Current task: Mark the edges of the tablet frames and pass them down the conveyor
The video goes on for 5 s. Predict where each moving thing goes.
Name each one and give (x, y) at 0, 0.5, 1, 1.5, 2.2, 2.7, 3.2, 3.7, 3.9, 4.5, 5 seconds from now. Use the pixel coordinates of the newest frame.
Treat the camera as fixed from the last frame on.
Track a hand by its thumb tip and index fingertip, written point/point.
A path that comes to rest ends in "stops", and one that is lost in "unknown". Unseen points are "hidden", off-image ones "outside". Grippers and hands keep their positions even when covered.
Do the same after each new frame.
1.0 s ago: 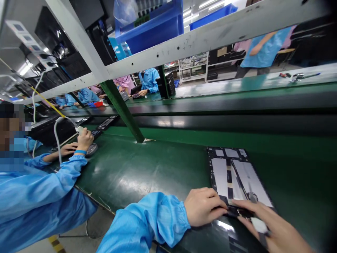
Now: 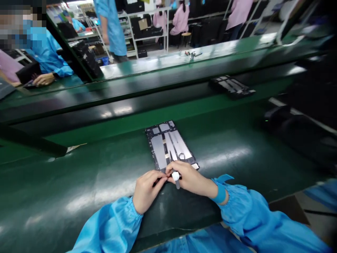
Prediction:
black tweezers with white label: (176, 177) (177, 176) (182, 176) (180, 177) (180, 178) (191, 172) (189, 180) (197, 174) (196, 170) (198, 165) (188, 178)
left hand: (166, 178)/(167, 179) (167, 180)/(169, 178) (173, 186)/(170, 181) (166, 189)/(170, 182) (164, 189)/(171, 182) (165, 189)/(169, 180) (162, 189)/(168, 180) (161, 189)/(168, 180) (163, 187)/(168, 181) (172, 207)/(178, 198) (172, 209)/(179, 202)
right hand: (170, 177)/(167, 176) (172, 176)/(167, 175) (174, 179)/(171, 173) (175, 179)/(171, 173) (176, 177)/(169, 173) (181, 172)/(178, 169) (178, 178)/(175, 180) (185, 173)/(184, 175) (185, 169)/(183, 168) (190, 165)/(187, 168) (178, 187)/(182, 187)

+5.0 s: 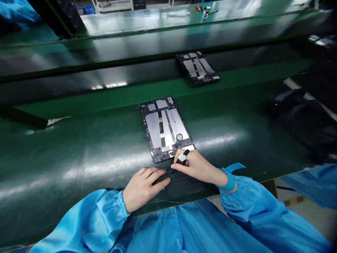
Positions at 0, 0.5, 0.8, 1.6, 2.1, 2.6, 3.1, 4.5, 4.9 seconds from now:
black tweezers with white label: (182, 158) (179, 160) (178, 161) (168, 135) (167, 135) (167, 135) (169, 133) (183, 137) (182, 137)
left hand: (163, 185)/(170, 179) (162, 184)/(170, 179) (162, 184)/(170, 179) (153, 168)/(158, 164) (153, 168)/(157, 163) (153, 168)/(157, 163) (150, 169)/(159, 162) (152, 167)/(161, 159) (158, 165)/(166, 156)
right hand: (171, 166)/(175, 166) (169, 167)/(174, 167) (168, 168)/(172, 167) (156, 149)/(163, 149) (156, 148)/(161, 150) (157, 147)/(161, 150) (159, 145)/(165, 146) (170, 145)/(175, 147) (171, 144)/(176, 147)

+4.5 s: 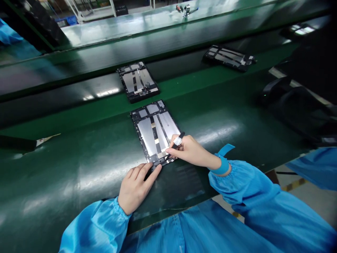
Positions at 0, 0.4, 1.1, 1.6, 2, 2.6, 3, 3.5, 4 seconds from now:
black tablet frame with silver panels: (156, 132) (158, 131) (141, 173) (66, 137) (37, 101) outside stops
black tablet frame with silver panels: (138, 81) (138, 81) (138, 81) (138, 81) (138, 81) (132, 108) (159, 141) (158, 140) (157, 139)
black tweezers with white label: (177, 141) (177, 141) (195, 131) (176, 125) (153, 106) (164, 107) (196, 150) (171, 171) (171, 171)
left hand: (151, 176)/(159, 166) (157, 172)/(163, 162) (150, 163)/(136, 144) (65, 151)/(63, 146) (69, 114)/(61, 113) (121, 124)/(119, 119) (153, 175)/(143, 154) (154, 170)/(154, 169) (157, 173)/(158, 173)
right hand: (166, 151)/(171, 152) (166, 150)/(171, 152) (188, 129)/(185, 129) (165, 124)/(162, 122) (146, 103)/(146, 99) (153, 108)/(154, 100) (186, 159)/(182, 139) (161, 168)/(156, 168) (162, 168)/(155, 167)

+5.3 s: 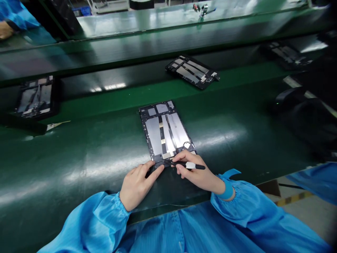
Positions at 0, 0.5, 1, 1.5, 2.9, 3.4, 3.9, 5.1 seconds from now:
black tweezers with white label: (189, 165) (194, 161) (187, 172) (188, 164) (170, 141) (169, 142) (179, 138) (183, 142)
left hand: (152, 174)/(162, 166) (152, 173)/(161, 166) (152, 173)/(160, 168) (164, 192)/(174, 187) (156, 176)/(160, 172) (156, 176)/(159, 172) (152, 176)/(162, 168) (152, 174)/(163, 166)
right hand: (176, 165)/(173, 163) (183, 160)/(180, 161) (174, 173)/(167, 172) (176, 172)/(179, 172) (159, 154)/(164, 157) (159, 154)/(164, 156) (166, 149)/(171, 149) (171, 151)/(175, 153)

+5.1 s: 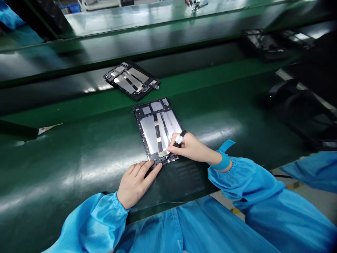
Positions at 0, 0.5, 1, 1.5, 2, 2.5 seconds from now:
black tablet frame with silver panels: (159, 130) (160, 131) (189, 113) (178, 50) stops
black tablet frame with silver panels: (132, 80) (132, 80) (132, 80) (120, 66) (113, 77) (110, 86)
black tweezers with white label: (179, 140) (185, 134) (218, 123) (188, 130) (181, 128) (189, 119)
left hand: (150, 173)/(160, 165) (151, 172)/(161, 165) (171, 148)/(174, 140) (128, 87)/(123, 82) (101, 87)/(99, 89) (93, 98)/(88, 96)
right hand: (167, 149)/(171, 151) (172, 139)/(178, 141) (207, 117)/(205, 121) (179, 125)/(176, 126) (173, 126)/(170, 127) (182, 113)/(174, 110)

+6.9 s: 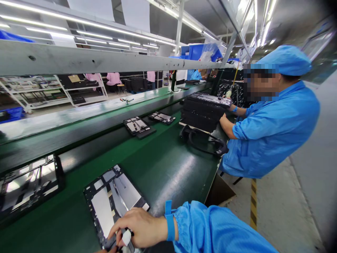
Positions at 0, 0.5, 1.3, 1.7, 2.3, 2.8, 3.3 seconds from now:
black tweezers with white label: (127, 238) (126, 243) (138, 223) (144, 227) (147, 222) (141, 241) (150, 236)
right hand: (119, 243)/(108, 238) (126, 240)/(107, 242) (124, 234)/(115, 231) (133, 239)/(131, 239) (136, 229)/(137, 234) outside outside

